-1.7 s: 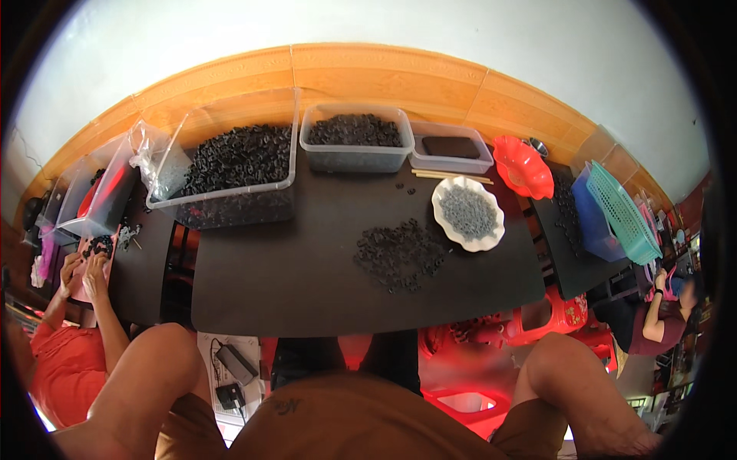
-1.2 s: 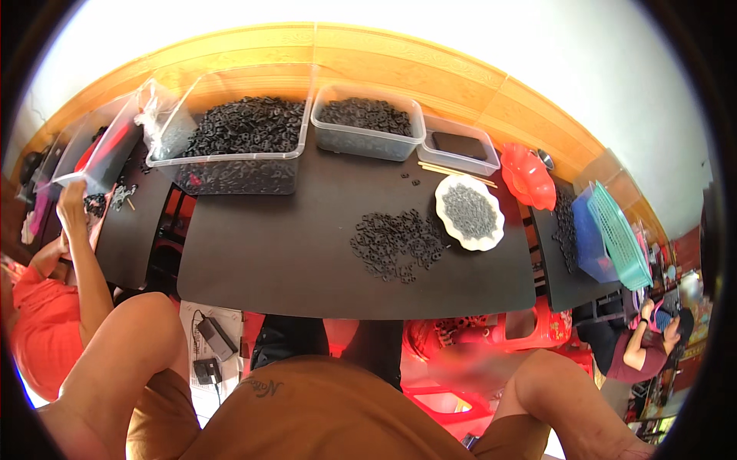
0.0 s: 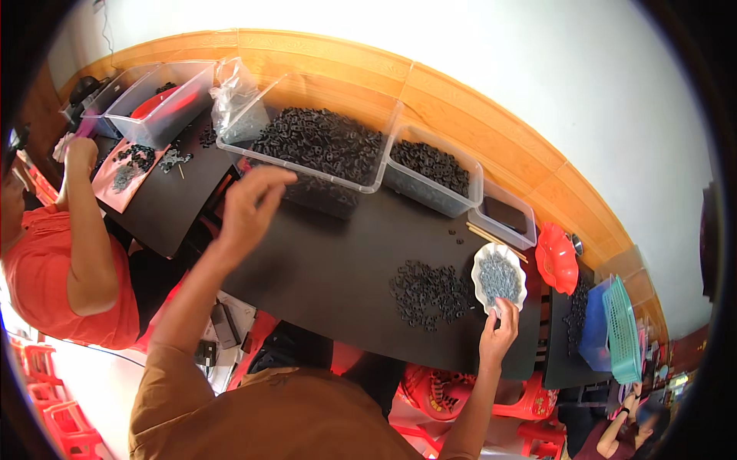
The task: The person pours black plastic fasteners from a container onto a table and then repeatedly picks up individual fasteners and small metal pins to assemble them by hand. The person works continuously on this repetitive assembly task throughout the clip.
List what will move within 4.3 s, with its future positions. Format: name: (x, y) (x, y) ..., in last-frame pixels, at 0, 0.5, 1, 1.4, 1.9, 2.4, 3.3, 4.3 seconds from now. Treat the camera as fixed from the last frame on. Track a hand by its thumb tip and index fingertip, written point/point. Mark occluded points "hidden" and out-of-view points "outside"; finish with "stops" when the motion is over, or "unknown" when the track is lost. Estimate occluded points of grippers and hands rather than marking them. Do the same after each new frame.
large clear plastic bin of black fasteners: (317, 144) (317, 144) (309, 143) (303, 129) (308, 128) (310, 125) (317, 120) (320, 120)
left hand: (284, 186)/(294, 176) (251, 99)/(249, 93) (262, 112)/(258, 109) (242, 105)/(235, 100) (234, 119)/(225, 115) (241, 116)/(232, 116) (246, 112)/(236, 116) (249, 139)/(238, 100)
right hand: (494, 311)/(498, 300) (447, 181)/(451, 163) (374, 175)/(395, 135) (376, 170)/(391, 121) (386, 175)/(393, 131) (390, 158)/(402, 123) (389, 158)/(397, 141) (392, 176)/(399, 157)

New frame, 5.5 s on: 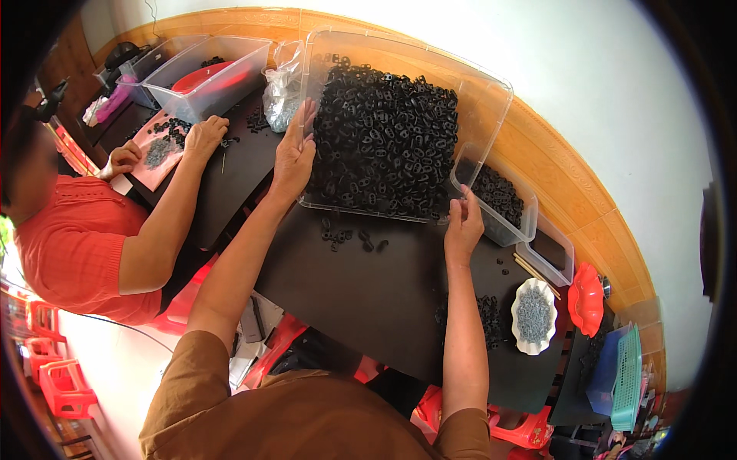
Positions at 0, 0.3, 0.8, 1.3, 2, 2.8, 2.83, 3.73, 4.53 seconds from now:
left hand: (312, 143)/(304, 99) (312, 147)/(304, 102) (318, 150)/(310, 112) (315, 153)/(311, 108) (315, 149)/(313, 102) (316, 151)/(314, 104) stops
right hand: (454, 202)/(462, 188) (455, 202)/(461, 189) (459, 200)/(463, 189) (325, 310)/(325, 290) (276, 252)/(276, 224) (282, 237)/(292, 213) (284, 238)/(293, 213) (279, 228)/(293, 200) (311, 237)/(321, 209)

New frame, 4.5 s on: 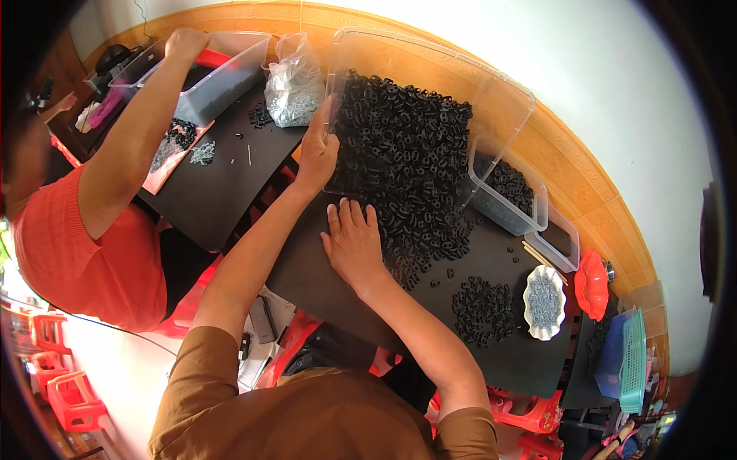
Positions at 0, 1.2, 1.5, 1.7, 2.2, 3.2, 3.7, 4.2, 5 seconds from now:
left hand: (330, 138)/(327, 94) (348, 140)/(336, 106) (342, 141)/(335, 112) (337, 151)/(333, 123) (331, 174)/(324, 153) (349, 210)/(327, 187) (383, 237)/(370, 201) (397, 266)/(405, 227) (367, 243)/(366, 204)
right hand: (324, 233)/(333, 204) (334, 237)/(339, 210) (351, 241)/(355, 217) (360, 238)/(363, 218) (366, 227)/(367, 214) (381, 291)/(390, 249) (387, 290)/(403, 247) (395, 265)/(409, 227) (432, 258)/(454, 229)

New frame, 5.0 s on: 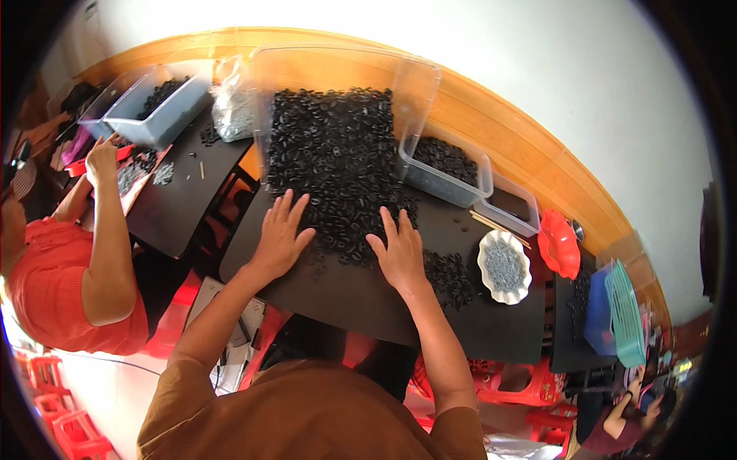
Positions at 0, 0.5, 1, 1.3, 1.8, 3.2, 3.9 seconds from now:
left hand: (310, 233)/(304, 198) (374, 323)/(397, 310) (427, 315)/(449, 289) (426, 312)/(446, 288) (425, 312)/(443, 293) (431, 266)/(431, 264) (425, 258)/(429, 254)
right hand: (374, 238)/(392, 208) (474, 289)/(483, 276) (449, 294)/(468, 269) (481, 228)/(483, 215) (466, 231)/(464, 223) (483, 293)/(483, 291) (484, 299)/(486, 295)

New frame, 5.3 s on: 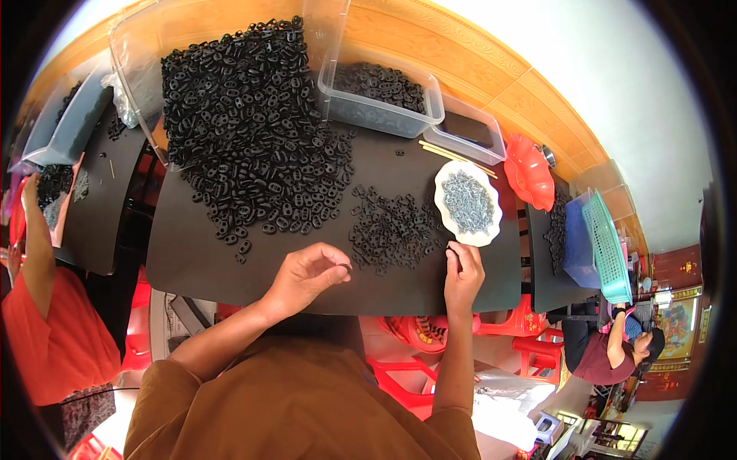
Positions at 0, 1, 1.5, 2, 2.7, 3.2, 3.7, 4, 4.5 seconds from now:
small metal pin: hidden hidden (407, 265) (356, 271) (357, 273) hidden hidden hidden hidden
right hand: (451, 251)/(454, 243) (450, 248)/(451, 242) (416, 259)/(413, 258) (362, 271)/(363, 267) (361, 273)/(361, 269) (359, 276)/(362, 270) (362, 272)/(364, 268) (360, 273)/(363, 272) (350, 263)/(351, 262)

